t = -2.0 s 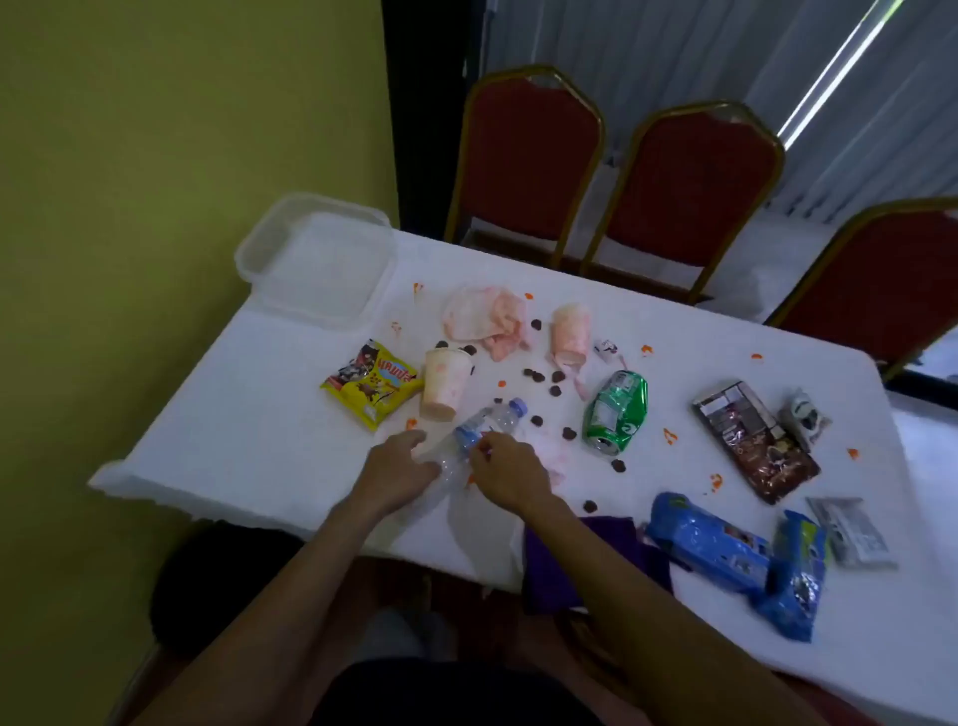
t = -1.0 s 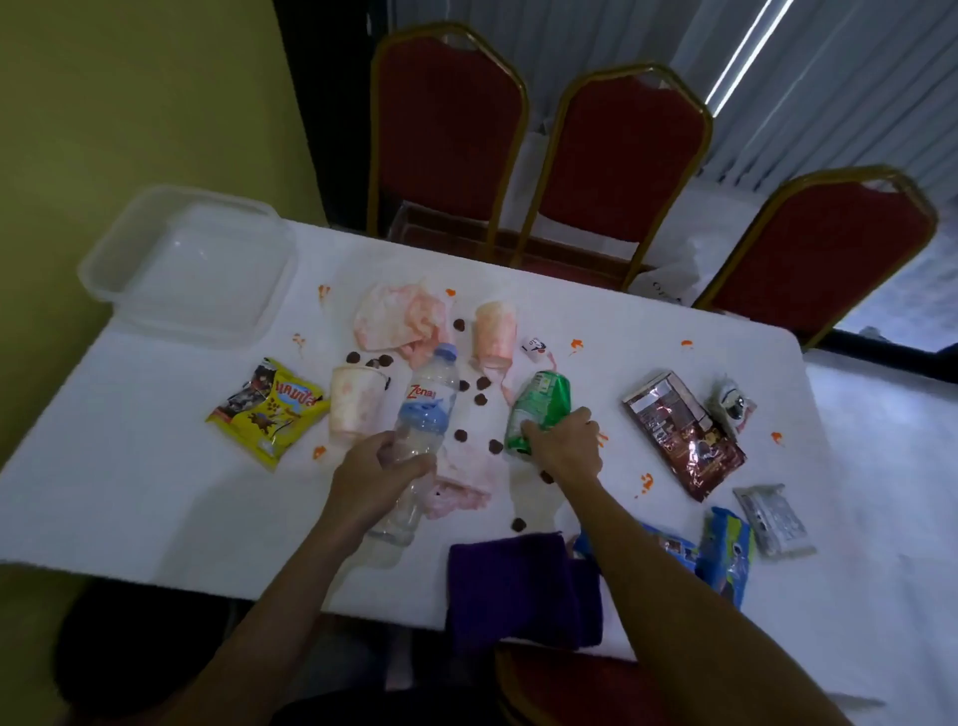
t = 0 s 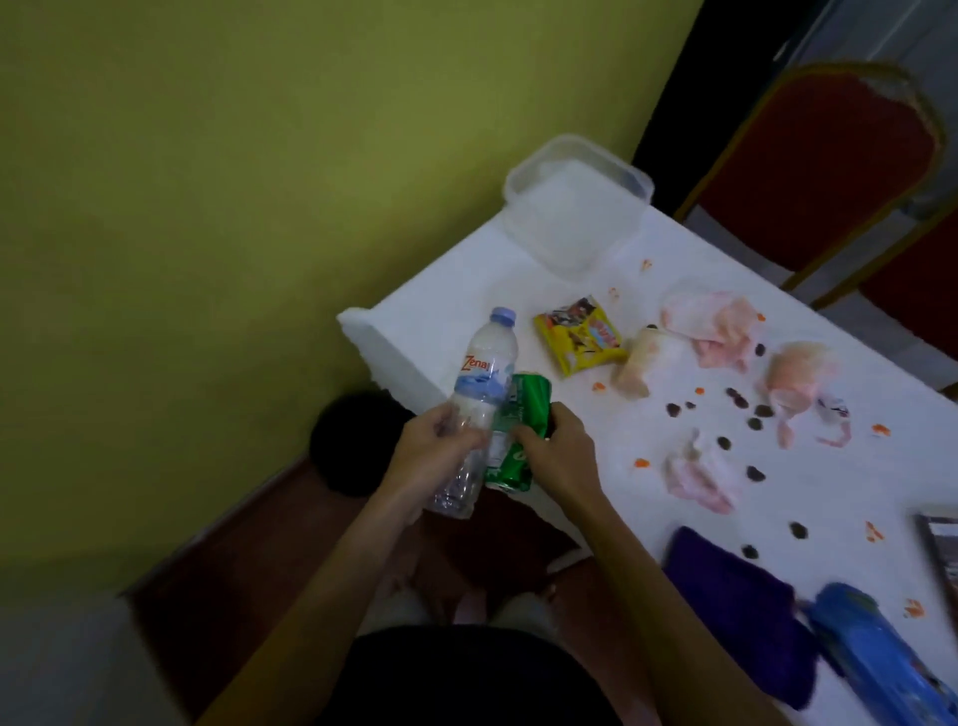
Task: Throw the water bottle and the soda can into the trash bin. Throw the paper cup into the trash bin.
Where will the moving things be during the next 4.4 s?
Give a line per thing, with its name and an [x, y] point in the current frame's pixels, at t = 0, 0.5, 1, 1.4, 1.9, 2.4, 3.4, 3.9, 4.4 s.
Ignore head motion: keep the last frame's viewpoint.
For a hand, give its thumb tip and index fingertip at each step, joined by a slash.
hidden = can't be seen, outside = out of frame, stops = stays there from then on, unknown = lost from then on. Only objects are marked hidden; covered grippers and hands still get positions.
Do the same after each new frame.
clear plastic water bottle: [476, 407] [347, 449] [363, 451] [371, 439] [374, 429] stops
green soda can: [518, 431] [337, 470] [347, 463] [357, 449] hidden hidden hidden hidden hidden
left hand: [485, 442]/[485, 423] [323, 484]/[319, 455] [334, 467]/[327, 448] [354, 447]/[337, 431] [361, 453]/[346, 432] [386, 421]/[391, 397] [617, 420]/[630, 405] [659, 379]/[649, 345] [680, 387]/[653, 336]
right hand: [520, 426]/[528, 422] [342, 450]/[356, 453] [352, 452]/[357, 452] [364, 439]/[368, 431] [380, 442]/[381, 429] [424, 397]/[417, 385] [707, 428]/[692, 411] [821, 405]/[813, 389] [796, 351]/[841, 354]

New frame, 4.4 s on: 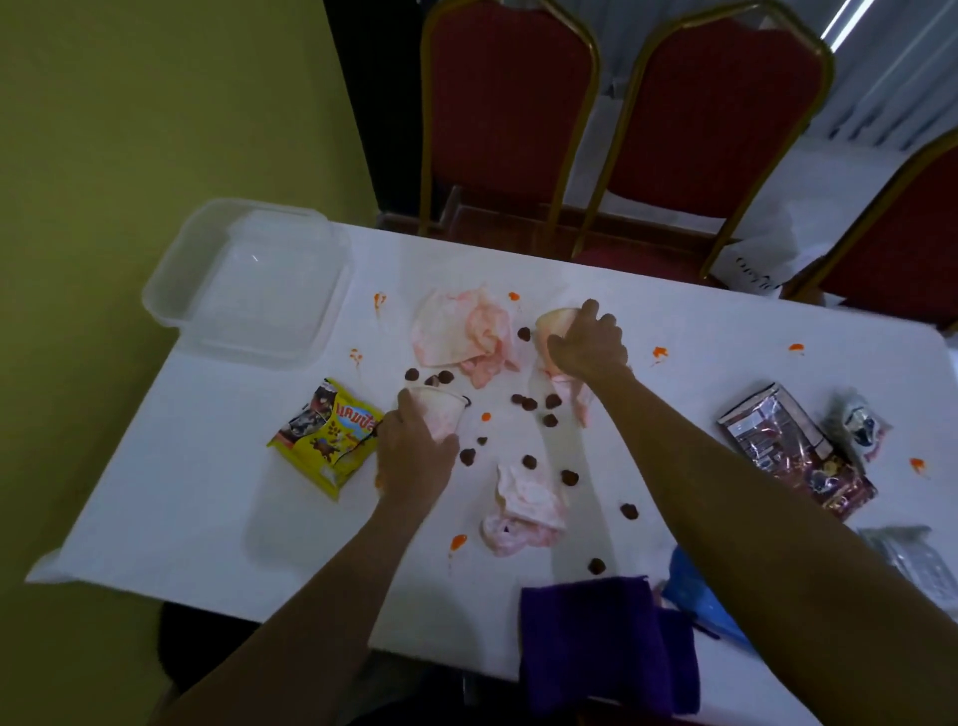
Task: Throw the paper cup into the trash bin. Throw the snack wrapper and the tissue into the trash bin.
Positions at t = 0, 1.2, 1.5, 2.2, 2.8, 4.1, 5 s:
white paper cup: [431, 418] [383, 504] [294, 560] outside [208, 650] hidden hidden
pink-stained paper cup: [558, 340] [443, 483] [340, 529] [157, 709] [232, 626] hidden hidden
left hand: [455, 440]/[405, 397] [393, 530]/[389, 526] [280, 593]/[289, 586] outside [189, 666]/[182, 674] [160, 639]/[161, 596] [312, 445]/[281, 474]
right hand: [545, 335]/[587, 312] [423, 492]/[463, 458] [299, 554]/[342, 512] outside/[145, 682] [211, 638]/[227, 591] [217, 602]/[237, 572] [427, 486]/[428, 477]

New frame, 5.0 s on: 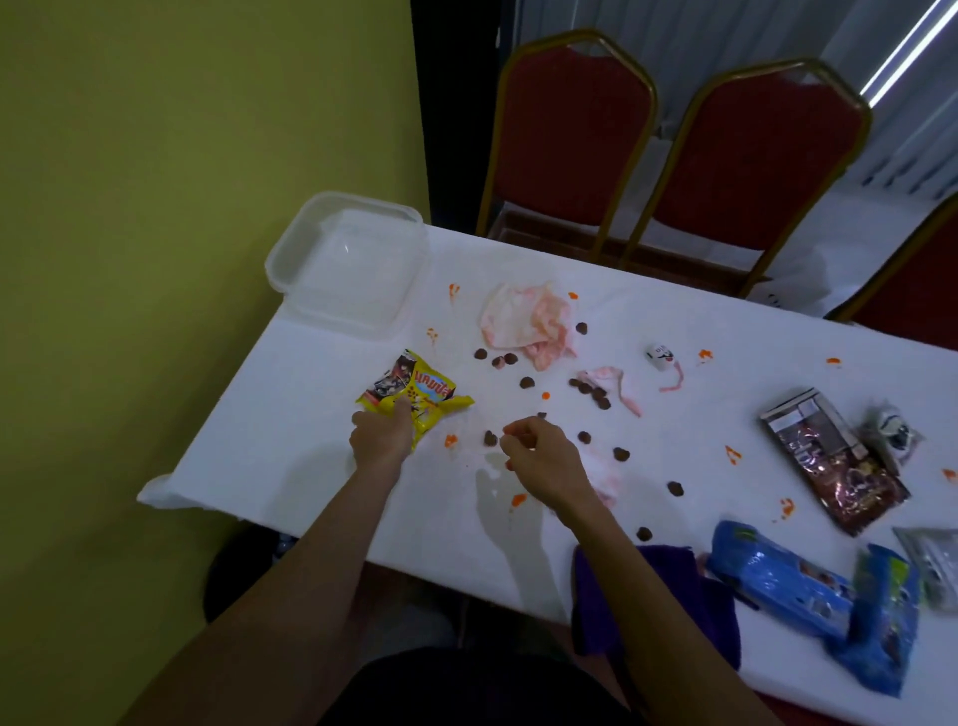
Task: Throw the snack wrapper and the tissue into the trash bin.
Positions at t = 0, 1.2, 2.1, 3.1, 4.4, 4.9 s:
yellow snack wrapper: [413, 394] [475, 378] [464, 355] [487, 368] [505, 352] [494, 361]
crumpled pink-stained tissue: [602, 479] [585, 443] [598, 425] [601, 426] [672, 342] [610, 339]
small printed paper scrap: [659, 356] [659, 356] [659, 356] [659, 356] hidden [591, 332]
left hand: [403, 395]/[369, 422] [474, 390]/[470, 393] [463, 363]/[458, 367] [486, 379]/[481, 382] [503, 358]/[499, 360] [492, 366]/[488, 369]
right hand: [506, 435]/[504, 431] [609, 426]/[610, 445] [628, 374]/[623, 371] [588, 464]/[604, 441] [649, 362]/[666, 362] [598, 342]/[597, 352]

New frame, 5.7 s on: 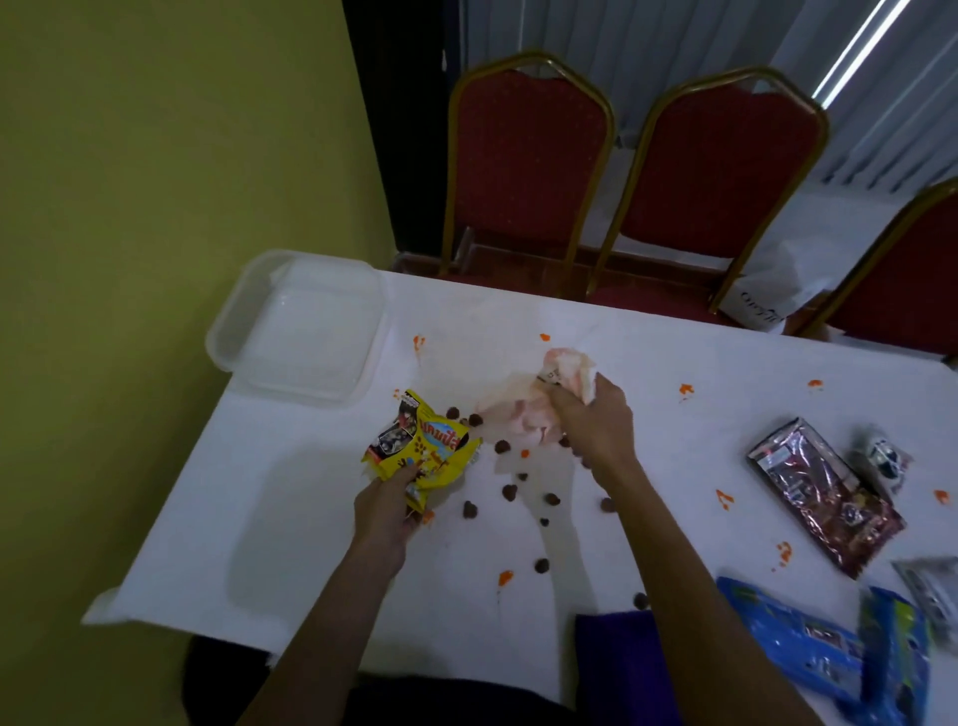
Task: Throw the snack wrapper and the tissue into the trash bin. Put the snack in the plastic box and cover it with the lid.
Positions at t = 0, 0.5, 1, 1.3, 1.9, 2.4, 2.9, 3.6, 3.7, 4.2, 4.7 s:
yellow snack wrapper: [422, 448] [416, 472] [259, 612] outside outside outside [191, 702] hidden hidden hidden hidden
crumpled pink-stained tissue: [567, 374] [474, 449] [307, 560] [204, 650] outside outside [250, 663] [268, 657] stops
large pink-stained tissue: [524, 410] [469, 434] [299, 537] [186, 630] outside outside [236, 655] hidden hidden hidden hidden
left hand: [420, 465]/[419, 466] [430, 490]/[432, 488] [282, 625]/[288, 614] outside outside outside [216, 725]/outside outside outside outside/[231, 710] [447, 673]/[451, 649]
right hand: [551, 381]/[556, 384] [462, 481]/[474, 478] [296, 622]/[329, 609] outside/[203, 725] outside outside [238, 692]/[240, 659] outside/[123, 705] outside/[131, 688] [261, 711]/[277, 659] [489, 664]/[488, 629]

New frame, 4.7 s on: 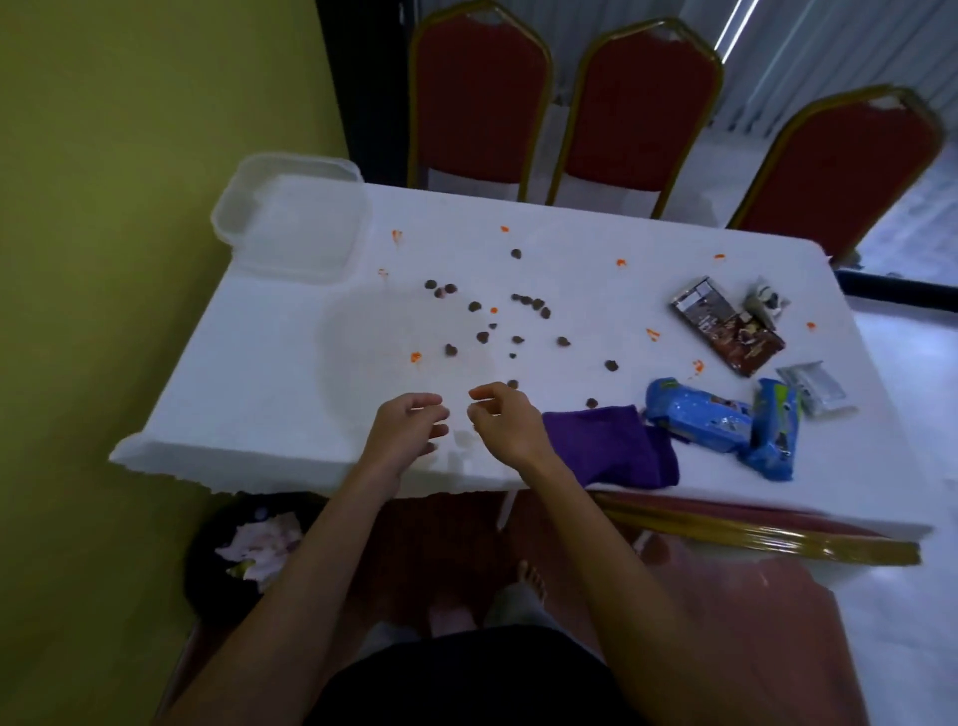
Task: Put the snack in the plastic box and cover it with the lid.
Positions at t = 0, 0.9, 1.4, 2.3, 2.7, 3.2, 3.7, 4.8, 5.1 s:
clear plastic box: [290, 214] [290, 214] [290, 214] [289, 203] [369, 240] [545, 318] [607, 401] stops
left hand: [443, 410]/[444, 401] [525, 354]/[523, 348] [385, 315]/[386, 310] [273, 250]/[272, 266] [312, 244]/[297, 243] [484, 328]/[488, 322] [551, 408]/[562, 414] [634, 411]/[627, 390] [645, 438]/[637, 420]
right hand: [475, 405]/[472, 392] [557, 340]/[547, 336] [430, 295]/[421, 293] [341, 230]/[340, 227] [432, 268]/[435, 264] [614, 343]/[605, 346] [677, 424]/[672, 426] [700, 424]/[695, 383] [692, 426]/[699, 390]

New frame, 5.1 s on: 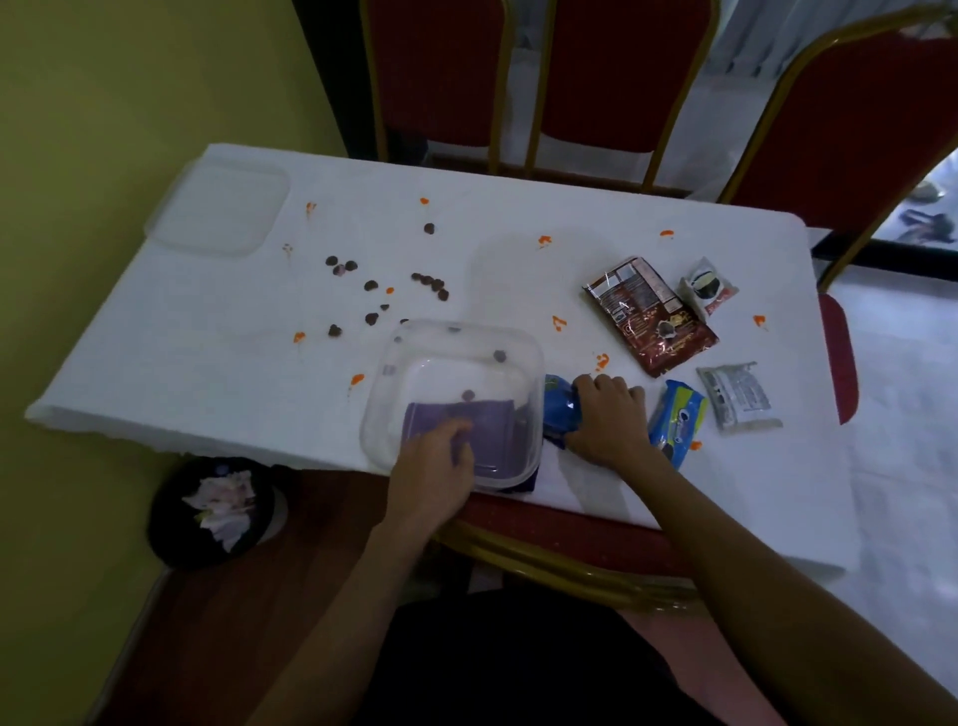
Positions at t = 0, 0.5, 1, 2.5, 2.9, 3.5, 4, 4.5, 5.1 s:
large blue cookie pack: [587, 412] [584, 433] [440, 395] [430, 398] stops
blue Oreo pack with yellow stripe: [675, 424] [675, 424] [675, 424] [675, 424] [666, 439] [627, 411] [440, 419] [468, 459] [476, 462]
left hand: [465, 445]/[470, 424] [466, 451]/[473, 440] [377, 438]/[364, 409] [460, 400]/[467, 383] [588, 433]/[608, 420] [572, 420]/[577, 394] [398, 415]/[385, 394] [431, 440]/[433, 423] [446, 423]/[443, 415]
right hand: [562, 432]/[581, 392] [554, 443]/[596, 413] [434, 431]/[462, 384] [498, 385]/[501, 380] [671, 433]/[697, 435] [624, 409]/[649, 418] [454, 444]/[463, 401] [470, 462]/[470, 447] [472, 451]/[485, 444]

